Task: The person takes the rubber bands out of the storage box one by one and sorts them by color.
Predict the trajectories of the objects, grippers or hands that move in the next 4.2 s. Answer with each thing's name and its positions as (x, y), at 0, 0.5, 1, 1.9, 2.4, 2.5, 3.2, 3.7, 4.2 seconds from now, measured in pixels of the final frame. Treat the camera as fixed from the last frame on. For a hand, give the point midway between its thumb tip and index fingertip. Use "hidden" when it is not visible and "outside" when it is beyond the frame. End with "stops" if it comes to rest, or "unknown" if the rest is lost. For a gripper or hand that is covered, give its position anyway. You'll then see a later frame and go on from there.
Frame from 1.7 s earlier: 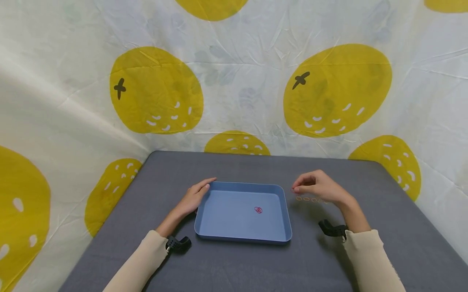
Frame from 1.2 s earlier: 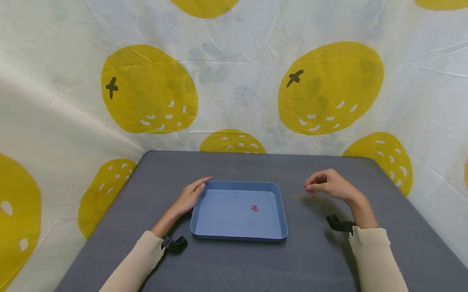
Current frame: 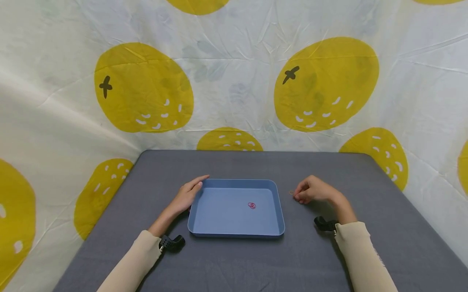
right hand: (301, 199) (299, 200) (299, 198) (286, 189) (266, 185) (263, 186) (255, 191) (254, 199) (257, 205)

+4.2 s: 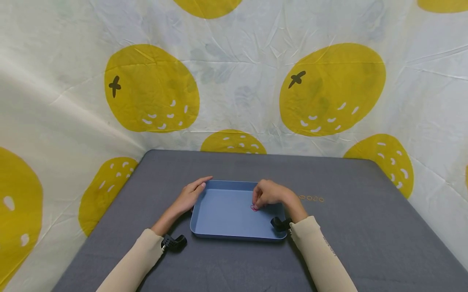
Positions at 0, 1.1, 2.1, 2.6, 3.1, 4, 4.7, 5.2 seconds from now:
red rubber band: (254, 208) (254, 204) (257, 198) (260, 195) (281, 196) (303, 198) (304, 203) (305, 204)
right hand: (260, 207) (260, 204) (263, 198) (266, 194) (286, 195) (311, 199) (310, 204) (311, 204)

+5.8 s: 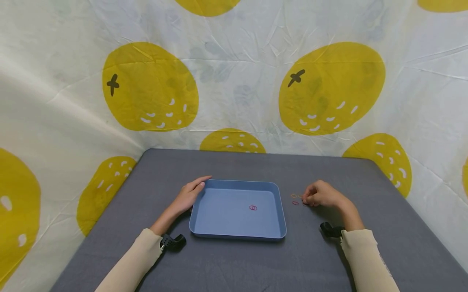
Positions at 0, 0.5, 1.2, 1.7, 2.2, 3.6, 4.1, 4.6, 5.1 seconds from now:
right hand: (310, 203) (310, 203) (309, 199) (304, 195) (283, 187) (255, 203) (256, 206) stops

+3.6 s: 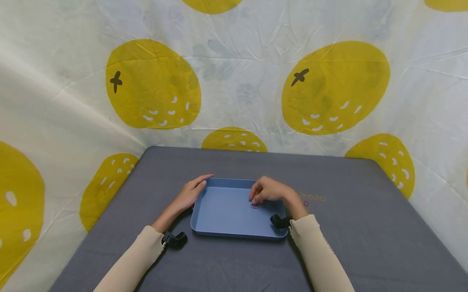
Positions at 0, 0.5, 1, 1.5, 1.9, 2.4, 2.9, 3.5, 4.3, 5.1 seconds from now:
red rubber band: (255, 206) (254, 204) (254, 204) (255, 204) (255, 202) (253, 199) (252, 195) (255, 192) (283, 191) (307, 196)
right hand: (257, 202) (258, 205) (259, 204) (261, 205) (261, 202) (259, 198) (258, 195) (261, 192) (289, 191) (314, 198)

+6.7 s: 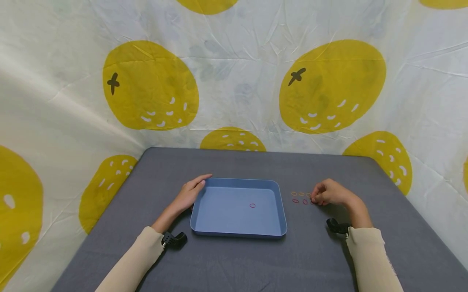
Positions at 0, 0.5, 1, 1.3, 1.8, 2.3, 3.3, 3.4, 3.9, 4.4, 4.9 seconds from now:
right hand: (318, 202) (314, 196) (305, 193) (292, 190) (266, 186) (254, 195) (257, 205) (257, 205) (259, 203) (258, 200) (257, 197)

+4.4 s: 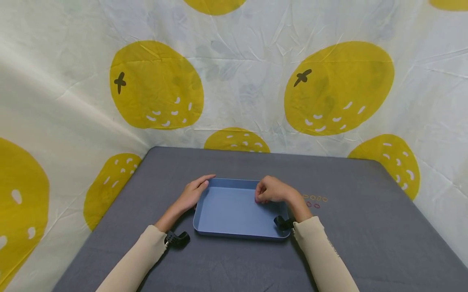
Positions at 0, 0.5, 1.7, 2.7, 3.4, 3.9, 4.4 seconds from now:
red rubber band: (257, 201) (256, 198) (259, 192) (282, 190) (311, 193) (325, 203) (326, 206)
right hand: (262, 201) (261, 198) (264, 191) (287, 188) (317, 194) (332, 202) (333, 206)

